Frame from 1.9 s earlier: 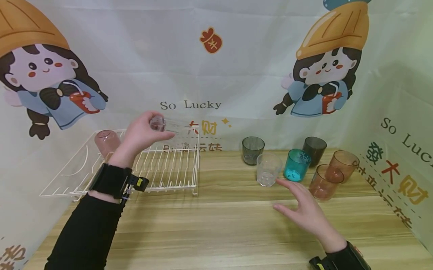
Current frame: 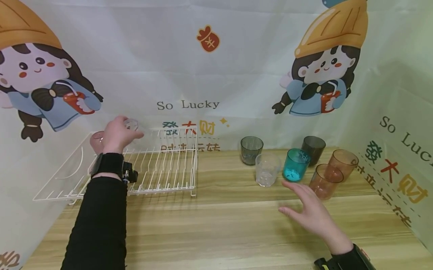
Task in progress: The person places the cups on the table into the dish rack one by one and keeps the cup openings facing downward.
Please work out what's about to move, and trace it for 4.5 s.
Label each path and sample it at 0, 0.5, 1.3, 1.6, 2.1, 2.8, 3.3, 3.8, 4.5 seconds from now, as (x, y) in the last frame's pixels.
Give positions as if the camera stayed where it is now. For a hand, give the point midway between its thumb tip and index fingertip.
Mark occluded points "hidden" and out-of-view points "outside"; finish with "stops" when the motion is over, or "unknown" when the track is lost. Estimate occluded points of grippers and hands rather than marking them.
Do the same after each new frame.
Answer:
tall clear cup: (137, 134) (135, 137) (135, 141) (135, 142) (137, 142) (131, 145) stops
left hand: (137, 126) (134, 130) (136, 138) (137, 141) (134, 137) (135, 132) (137, 130) (139, 127) (142, 128)
right hand: (271, 190) (271, 190) (273, 190) (273, 190) (275, 189) (281, 184) (283, 181) (286, 179) (295, 177)

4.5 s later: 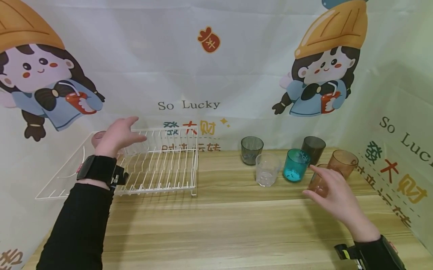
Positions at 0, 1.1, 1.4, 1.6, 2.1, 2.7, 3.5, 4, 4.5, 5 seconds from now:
tall translucent pink cup: (324, 181) (324, 181) (324, 181) (324, 181) (324, 181) (323, 182) (323, 184) (317, 185) (304, 185) (291, 181)
left hand: (143, 128) (154, 138) (156, 141) (158, 142) (164, 147) (169, 151) (175, 153) (177, 153) (182, 154) unknown
right hand: (295, 177) (304, 175) (305, 176) (305, 176) (305, 177) (304, 177) (310, 180) (304, 181) (291, 183) (282, 180)

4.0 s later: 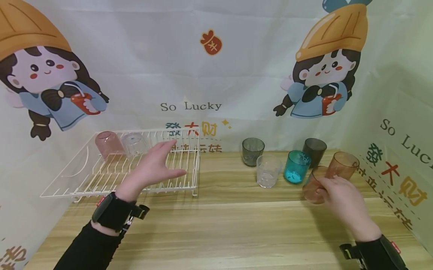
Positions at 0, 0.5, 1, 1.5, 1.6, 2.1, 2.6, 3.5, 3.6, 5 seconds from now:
tall translucent pink cup: (317, 185) (304, 185) (291, 181) (279, 174) (277, 172) (269, 167) (264, 162) (258, 158) (257, 158) (248, 157)
right hand: (305, 182) (291, 184) (282, 181) (273, 175) (272, 174) (265, 170) (261, 168) (257, 163) (257, 163) (253, 162)

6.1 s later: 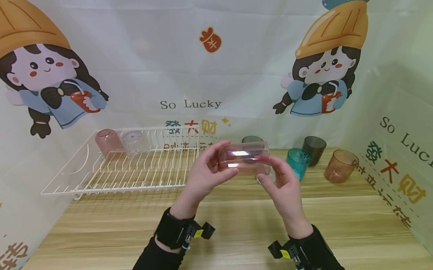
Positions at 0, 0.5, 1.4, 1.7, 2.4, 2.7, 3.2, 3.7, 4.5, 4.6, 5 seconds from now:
tall translucent pink cup: (244, 157) (238, 157) (225, 156) (218, 155) (206, 151) (201, 147) (193, 141) (186, 137) (179, 132) (179, 132) (176, 130)
left hand: (227, 154) (222, 153) (210, 152) (205, 151) (194, 146) (191, 143) (185, 137) (179, 131) (172, 126) stops
right hand: (252, 163) (255, 162) (263, 165) (265, 166) (268, 169) (269, 169) (272, 171) (275, 174) (279, 177) (279, 178) (278, 181)

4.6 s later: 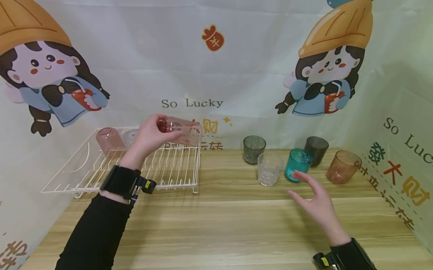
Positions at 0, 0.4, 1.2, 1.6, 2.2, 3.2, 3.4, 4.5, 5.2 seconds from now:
tall translucent pink cup: (180, 131) (177, 129) (172, 127) (170, 129) (166, 134) (164, 140) stops
left hand: (173, 125) (172, 124) (168, 120) (166, 121) (164, 126) (166, 134) (166, 134) (168, 132) (170, 128)
right hand: (281, 178) (280, 181) (283, 185) (284, 185) (286, 186) (290, 185) (290, 185) (290, 176) (293, 173)

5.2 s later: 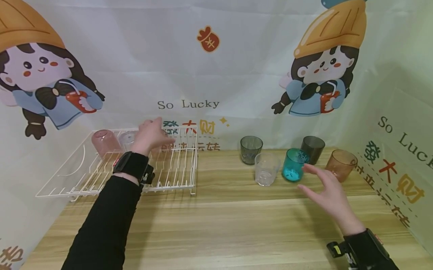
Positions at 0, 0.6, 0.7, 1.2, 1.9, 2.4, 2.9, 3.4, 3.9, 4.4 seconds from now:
left hand: (167, 130) (169, 131) (170, 131) (173, 135) (182, 141) (185, 144) (189, 149) (194, 153) (197, 157) (201, 160)
right hand: (290, 173) (296, 169) (298, 169) (305, 166) (315, 160) (320, 158) (322, 159) (320, 160) (319, 161) (323, 164)

